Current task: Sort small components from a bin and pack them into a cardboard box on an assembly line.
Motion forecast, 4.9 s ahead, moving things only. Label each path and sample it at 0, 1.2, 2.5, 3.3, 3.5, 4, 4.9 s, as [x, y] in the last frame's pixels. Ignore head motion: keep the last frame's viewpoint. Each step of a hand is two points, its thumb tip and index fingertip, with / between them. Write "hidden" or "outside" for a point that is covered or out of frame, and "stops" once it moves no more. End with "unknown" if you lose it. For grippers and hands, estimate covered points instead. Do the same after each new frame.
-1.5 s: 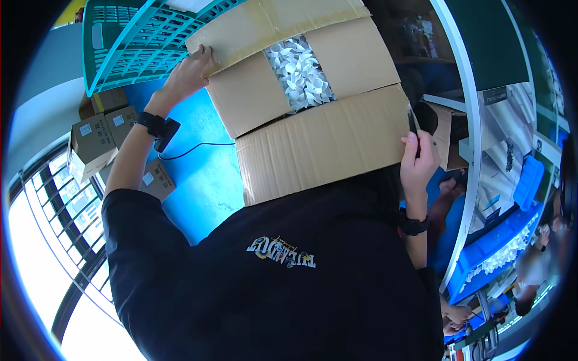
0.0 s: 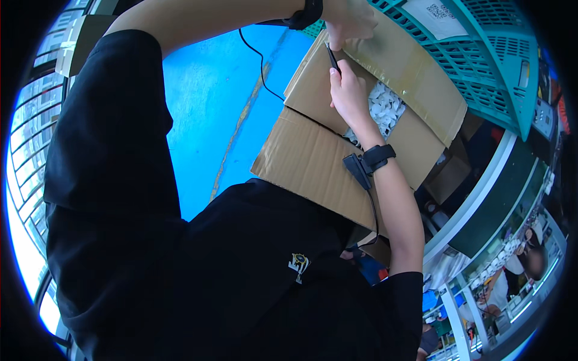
cardboard box of white plastic parts: [370, 122] [374, 120] [374, 110] [366, 113] [368, 109] [367, 101] [368, 123]
black tweezers: [333, 60] [277, 65] [411, 169] [407, 177] [414, 177] [409, 169] [407, 191]
left hand: [335, 44]/[346, 32] [332, 42]/[342, 27] [358, 3]/outside [365, 125]/[377, 116] [376, 118]/[390, 108] [386, 105]/[395, 96] [384, 128]/[392, 115]
right hand: [332, 68]/[335, 74] [296, 69]/[295, 65] [404, 178]/[403, 170] [405, 177]/[407, 168] [413, 177]/[416, 174] [403, 168]/[404, 171] [409, 181]/[409, 182]

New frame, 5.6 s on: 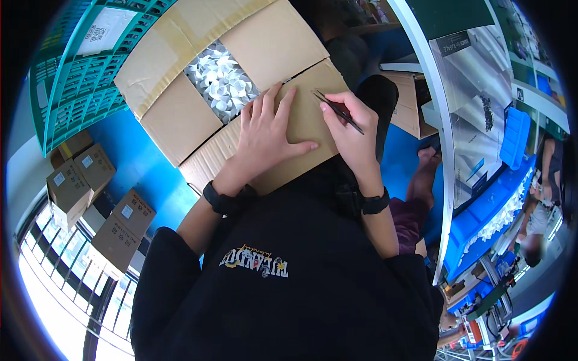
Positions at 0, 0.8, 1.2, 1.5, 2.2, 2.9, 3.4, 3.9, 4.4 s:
black tweezers: [340, 112] [328, 107] [329, 112] [328, 110] [337, 119] [354, 149] [365, 170] [373, 178] [337, 121]
right hand: [325, 105]/[328, 98] [317, 99]/[320, 94] [319, 104]/[322, 99] [320, 102]/[324, 98] [327, 108]/[330, 105] [344, 139]/[351, 138] [353, 159]/[357, 159] [362, 172]/[366, 170] [321, 112]/[328, 107]

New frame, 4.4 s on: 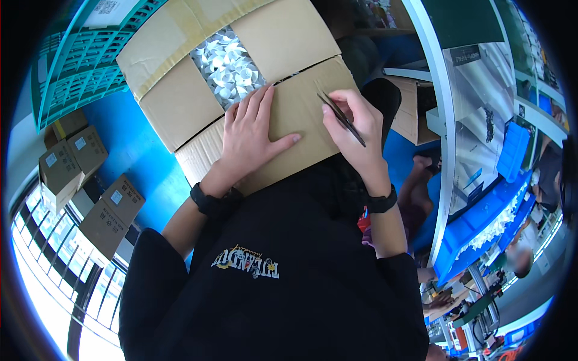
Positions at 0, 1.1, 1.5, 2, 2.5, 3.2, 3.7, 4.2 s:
cardboard box of white plastic parts: [229, 74] [227, 76] [227, 76] [227, 77] [234, 72] [241, 70] [232, 63] [230, 41]
black tweezers: [342, 118] [324, 114] [337, 133] [357, 179] [386, 156] [377, 162] [383, 156] [393, 151]
right hand: [327, 108]/[335, 103] [313, 104]/[319, 100] [324, 124]/[327, 118] [347, 169]/[347, 165] [381, 160]/[383, 156] [392, 180]/[395, 170] [402, 179]/[405, 173] [419, 200]/[425, 189]

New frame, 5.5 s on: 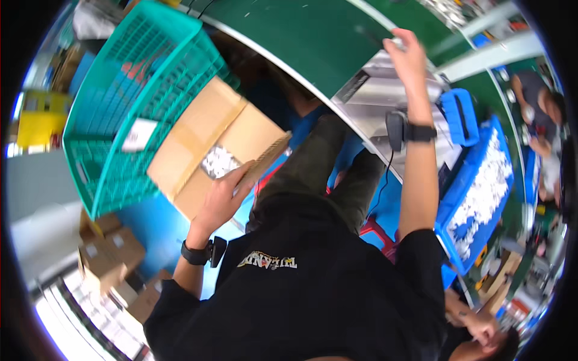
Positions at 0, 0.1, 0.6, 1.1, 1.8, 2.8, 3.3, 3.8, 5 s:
cardboard box of white plastic parts: [219, 158] [223, 170] [229, 175] [228, 174] [223, 174] [222, 174] [222, 170] [236, 173] [221, 159]
left hand: [245, 182]/[244, 166] [248, 204]/[250, 185] [249, 242]/[224, 218] [243, 232]/[221, 196] [204, 234]/[183, 238] [215, 229]/[207, 228] [205, 223]/[209, 220] [221, 230]/[221, 225] [156, 148]/[151, 147]
right hand: [388, 37]/[392, 32] [355, 69]/[355, 55] [301, 169]/[298, 151] [297, 171]/[291, 155] [292, 170]/[287, 152] [290, 158]/[291, 143] [268, 152]/[277, 134] [293, 158]/[289, 135] [281, 157]/[283, 133]

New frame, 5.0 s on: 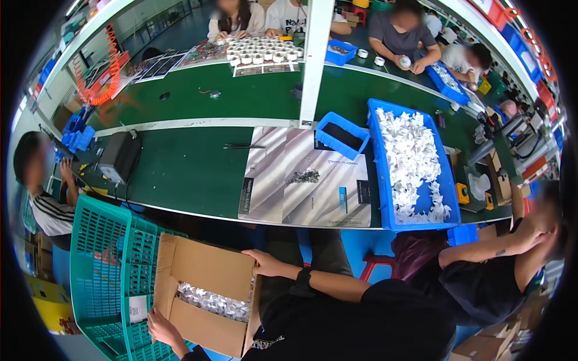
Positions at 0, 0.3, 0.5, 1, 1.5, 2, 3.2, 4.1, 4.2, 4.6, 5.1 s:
cardboard box of white plastic parts: [210, 296] [210, 289] [211, 288] [213, 286] [213, 286] [212, 294] [210, 284] [222, 286] [219, 286] [212, 296] [212, 296]
left hand: [156, 309]/[153, 309] [143, 297]/[142, 303] [142, 297]/[141, 304] [143, 297]/[144, 305] [143, 298]/[145, 306] [140, 308]/[142, 315] [152, 306]/[142, 312] [219, 309]/[192, 315] [214, 313]/[189, 314] [185, 351]/[171, 345] [182, 347]/[168, 348]
right hand: [252, 270]/[241, 252] [251, 256]/[249, 250] [249, 247]/[251, 249] [254, 243]/[258, 247] [246, 233]/[250, 238] [246, 240]/[250, 251] [293, 241]/[290, 242] [310, 247]/[308, 249] stops

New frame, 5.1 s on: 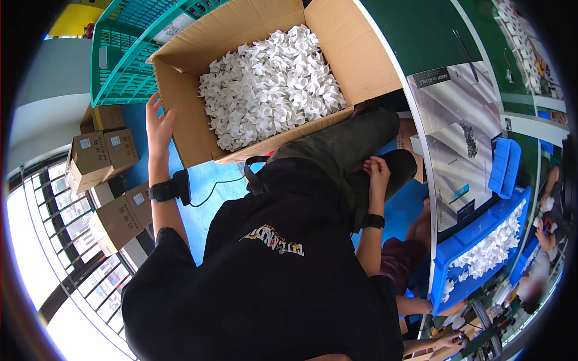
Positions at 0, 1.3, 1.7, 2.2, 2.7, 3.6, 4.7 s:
left hand: [172, 105]/[158, 94] [184, 126]/[176, 128] [203, 125]/[198, 122] [199, 107]/[184, 105] [165, 61]/[167, 61] [167, 63]/[179, 67] [167, 61]/[180, 71]

